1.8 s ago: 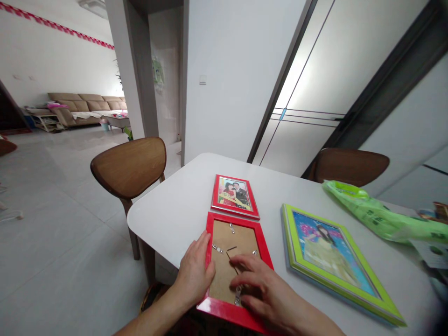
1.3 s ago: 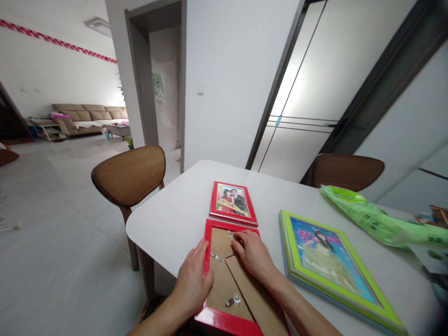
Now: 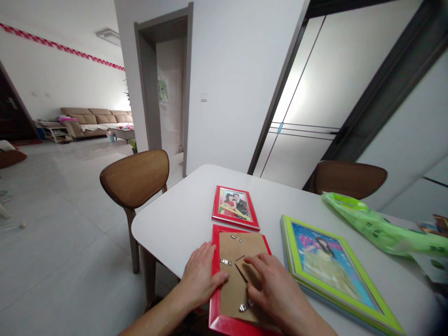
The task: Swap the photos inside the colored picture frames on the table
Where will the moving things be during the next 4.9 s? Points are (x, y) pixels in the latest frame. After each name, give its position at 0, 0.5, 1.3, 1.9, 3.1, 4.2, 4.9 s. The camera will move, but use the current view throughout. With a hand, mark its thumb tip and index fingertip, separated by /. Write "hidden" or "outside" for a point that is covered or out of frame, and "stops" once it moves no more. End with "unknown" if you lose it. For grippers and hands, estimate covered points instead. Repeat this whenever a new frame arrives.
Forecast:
larger brown backing board: (244, 274) (245, 269) (179, 253) (177, 247) (177, 247) (177, 247) (179, 251)
purple wedding photo: hidden hidden (250, 276) (209, 252) (206, 246) (245, 270) (243, 271)
left hand: (226, 275)/(215, 246) (230, 256)/(227, 242) (193, 256)/(190, 233) (196, 263)/(192, 232) (205, 276)/(215, 248) (225, 308)/(230, 279) (165, 289)/(175, 255)
right hand: (253, 283)/(241, 263) (256, 273)/(248, 257) (276, 274)/(281, 253) (270, 269)/(271, 253) (220, 237)/(214, 229) (259, 251)/(249, 242) (252, 258)/(250, 252)

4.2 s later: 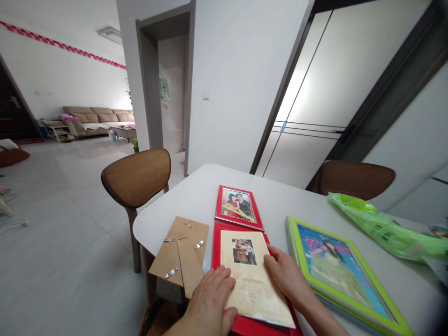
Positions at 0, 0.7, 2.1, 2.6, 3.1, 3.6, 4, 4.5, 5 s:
larger red picture frame: (249, 276) (249, 276) (249, 276) (241, 270) stops
larger brown backing board: (182, 252) (182, 254) (245, 271) (241, 268) stops
left hand: (229, 314)/(234, 284) (167, 293)/(178, 257) (244, 309)/(250, 294) (239, 331)/(234, 307) (238, 330)/(233, 303) (240, 333)/(232, 303) unknown
right hand: (264, 254)/(254, 244) (257, 262)/(255, 255) (280, 327)/(266, 288) (269, 323)/(257, 284) (254, 268)/(252, 258) (256, 287)/(250, 268) (249, 321)/(234, 302) (224, 260)/(215, 255) (229, 250)/(222, 245)

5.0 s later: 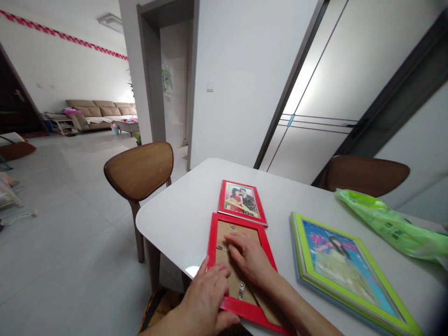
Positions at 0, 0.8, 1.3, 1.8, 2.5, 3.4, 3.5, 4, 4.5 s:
larger red picture frame: (242, 266) (243, 263) (288, 251) (362, 261) (347, 263) stops
larger brown backing board: (241, 264) (244, 261) (236, 226) hidden hidden hidden hidden hidden hidden
purple wedding photo: hidden hidden (293, 250) (363, 259) (347, 261) stops
smaller red picture frame: (242, 202) (242, 202) (242, 202) (242, 202) (244, 211) (245, 227) (229, 243) (231, 251) (233, 257)
left hand: (238, 326)/(232, 295) (241, 314)/(234, 290) (307, 302)/(274, 254) (366, 299)/(348, 290) (243, 244)/(243, 229) (237, 258)/(235, 233) (221, 244)/(214, 220) (208, 285)/(205, 257) (220, 302)/(223, 268)
right hand: (231, 244)/(224, 239) (286, 241)/(278, 237) (315, 260)/(295, 251) (394, 260)/(386, 257) (292, 258)/(283, 240) (263, 251)/(263, 231) (243, 251)/(243, 229) (238, 271)/(228, 255) (228, 270)/(220, 268)

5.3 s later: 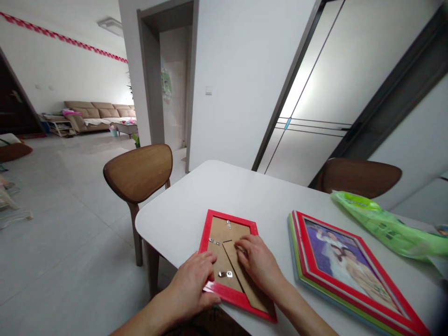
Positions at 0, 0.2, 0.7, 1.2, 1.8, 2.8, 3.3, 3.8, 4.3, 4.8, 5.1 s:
smaller red picture frame: (234, 258) (234, 258) (234, 258) (234, 258) (234, 258) (240, 267) (242, 263) stops
smaller brown backing board: (233, 256) (233, 256) (233, 256) (232, 255) (218, 246) (169, 240) stops
photo of couple in red dress and dark suit: hidden hidden hidden hidden hidden (236, 250) (200, 246) (201, 249) (200, 246) (236, 248) (248, 260)
left hand: (218, 303)/(216, 284) (217, 303)/(216, 284) (218, 305)/(216, 283) (217, 307)/(216, 283) (206, 244)/(203, 227) (259, 301)/(265, 258) (177, 251)/(175, 231) (179, 259)/(183, 246) (208, 280)/(217, 248) (221, 244)/(213, 225) (223, 278)/(220, 247)
right hand: (240, 248)/(233, 247) (216, 241)/(215, 245) (228, 228)/(226, 224) (230, 251)/(229, 238) (234, 250)/(229, 234) (263, 247)/(267, 228) (266, 254)/(267, 239) (264, 256)/(263, 244) (216, 235)/(212, 229) (253, 243)/(245, 230) (265, 248)/(254, 233)

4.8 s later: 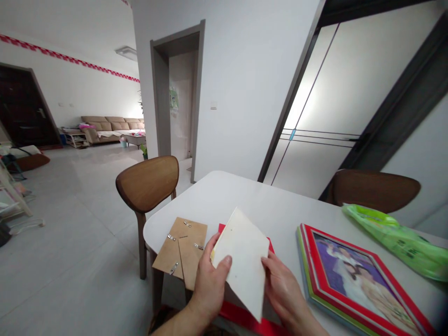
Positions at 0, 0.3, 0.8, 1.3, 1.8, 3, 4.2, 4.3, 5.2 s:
smaller brown backing board: (181, 250) (181, 250) (181, 250) (181, 250) (181, 250) (249, 271) (245, 267) stops
photo of couple in red dress and dark suit: (243, 260) (255, 274) (255, 272) (251, 274) (247, 275) hidden hidden hidden hidden
left hand: (228, 256)/(219, 237) (230, 292)/(227, 260) (230, 306)/(229, 269) (231, 309)/(231, 275) (228, 294)/(233, 290) (240, 309)/(239, 290) (238, 321)/(237, 299) (239, 320)/(237, 297) (233, 317)/(234, 299)
right hand: (260, 257)/(251, 243) (272, 263)/(261, 246) (268, 262)/(257, 247) (266, 262)/(255, 248) (260, 259)/(262, 256) (272, 311)/(264, 288) (264, 261)/(259, 262) (265, 264)/(259, 266) (244, 295)/(238, 298)

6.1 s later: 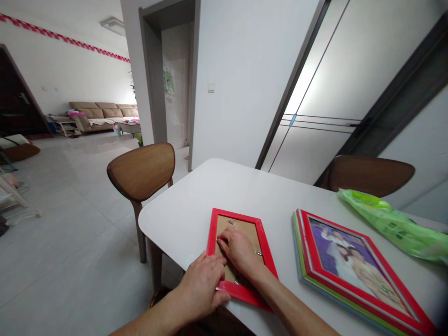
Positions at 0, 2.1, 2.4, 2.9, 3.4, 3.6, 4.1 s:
larger red picture frame: (349, 262) (378, 257) (362, 256) (263, 197) (245, 191) stops
smaller red picture frame: (239, 254) (376, 254) (362, 253) (264, 196) (246, 189) stops
photo of couple in red dress and dark suit: hidden (379, 253) (366, 253) (268, 197) (251, 190) stops
lime green picture frame stack: (345, 275) (380, 281) (370, 277) (272, 214) (252, 205) (259, 206) hidden
left hand: (227, 299)/(227, 282) (336, 259)/(335, 242) (335, 258)/(323, 247) (272, 221)/(261, 214) (238, 219)/(234, 211) (239, 222)/(232, 210) (292, 217)/(263, 172)
right hand: (219, 238)/(218, 244) (412, 248)/(403, 252) (431, 281)/(393, 272) (301, 218)/(290, 216) unknown

